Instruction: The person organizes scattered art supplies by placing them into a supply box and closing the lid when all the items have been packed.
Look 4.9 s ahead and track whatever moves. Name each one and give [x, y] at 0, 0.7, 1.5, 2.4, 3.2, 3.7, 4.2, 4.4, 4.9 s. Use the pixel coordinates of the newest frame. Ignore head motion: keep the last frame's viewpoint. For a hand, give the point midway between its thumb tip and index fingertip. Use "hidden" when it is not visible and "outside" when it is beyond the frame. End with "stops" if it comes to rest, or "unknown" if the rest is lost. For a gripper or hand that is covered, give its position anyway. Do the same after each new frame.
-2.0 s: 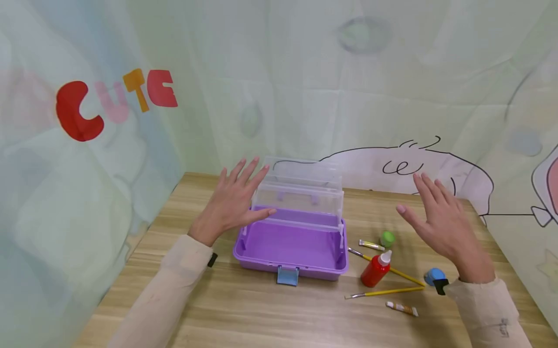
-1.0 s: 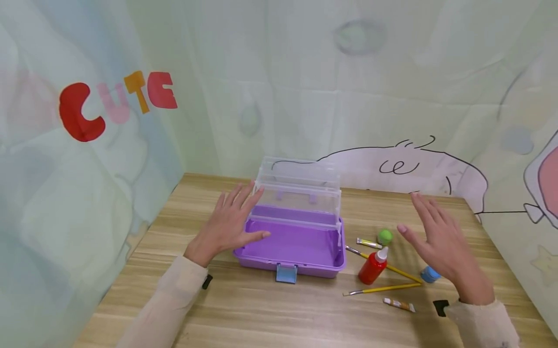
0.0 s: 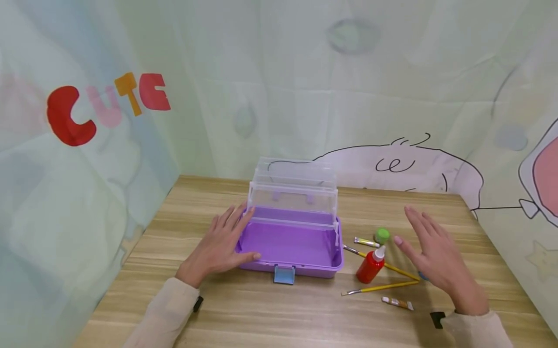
right hand: [388, 221] [378, 234] [363, 246] [356, 256] [355, 259] stops

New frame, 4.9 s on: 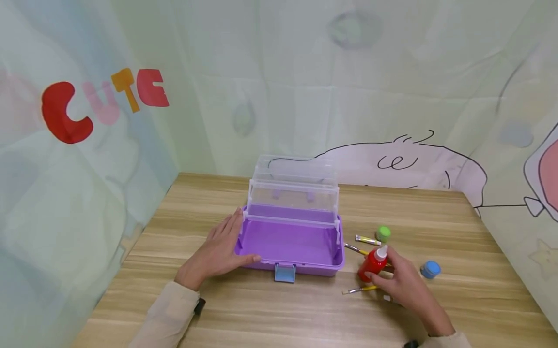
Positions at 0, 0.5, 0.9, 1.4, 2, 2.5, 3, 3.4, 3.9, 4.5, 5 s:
red paint bottle with white nozzle: [372, 264] [372, 263] [373, 256] [367, 248] [349, 236] [330, 232] [316, 237] [313, 245] [302, 259] [301, 256] [301, 254]
right hand: [357, 262] [355, 260] [356, 252] [352, 244] [334, 234] [315, 231] [302, 238] [300, 246] [301, 245] [301, 248] [306, 247]

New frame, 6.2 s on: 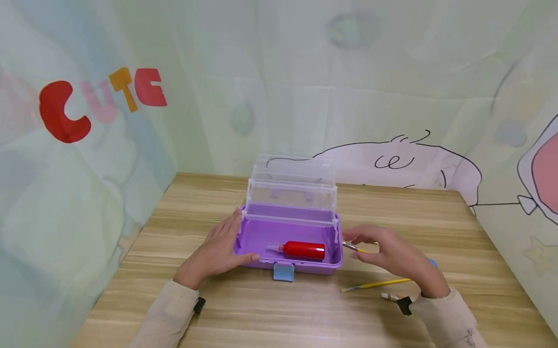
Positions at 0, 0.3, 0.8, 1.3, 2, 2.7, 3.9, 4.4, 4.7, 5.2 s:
right hand: [336, 244] [341, 244] [353, 255] [353, 272] [350, 282] [348, 286] [351, 287] [351, 283] [353, 281] [357, 276]

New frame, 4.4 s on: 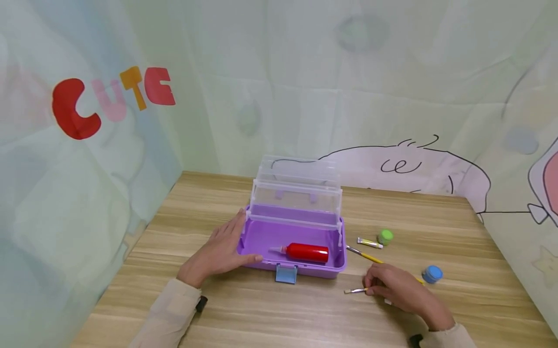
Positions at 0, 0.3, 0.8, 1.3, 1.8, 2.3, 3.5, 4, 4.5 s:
yellow paintbrush: [382, 289] [383, 286] [387, 282] [392, 270] [390, 260] [381, 246] [365, 231] [361, 228] [352, 221]
right hand: [354, 287] [356, 285] [360, 280] [363, 269] [359, 258] [352, 246] [335, 231] [331, 228] [325, 220]

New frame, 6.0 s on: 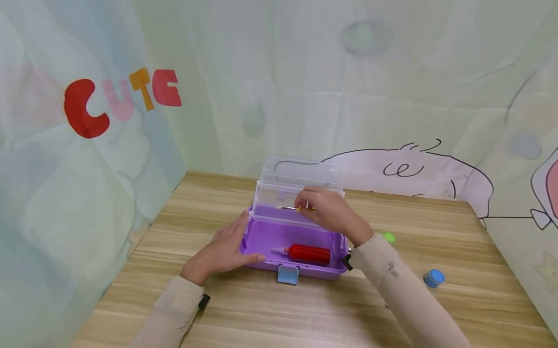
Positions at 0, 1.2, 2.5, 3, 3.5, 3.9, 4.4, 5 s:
yellow paintbrush: [314, 210] [297, 210] [295, 221] stops
right hand: [288, 210] [273, 210] [276, 218] [280, 217] [289, 213] [304, 211] [329, 212] [347, 222]

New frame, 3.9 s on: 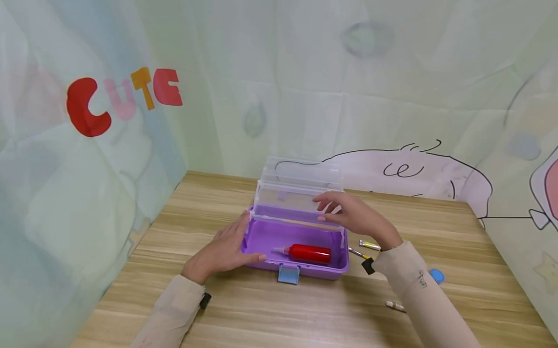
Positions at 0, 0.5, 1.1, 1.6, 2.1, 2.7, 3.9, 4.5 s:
yellow paintbrush: [365, 257] [365, 257] [365, 257] [365, 257] [365, 257] [365, 257] [385, 266] [386, 267]
right hand: [305, 211] [330, 211] [348, 222] [352, 233] [349, 244] [348, 250] [347, 254] [348, 254]

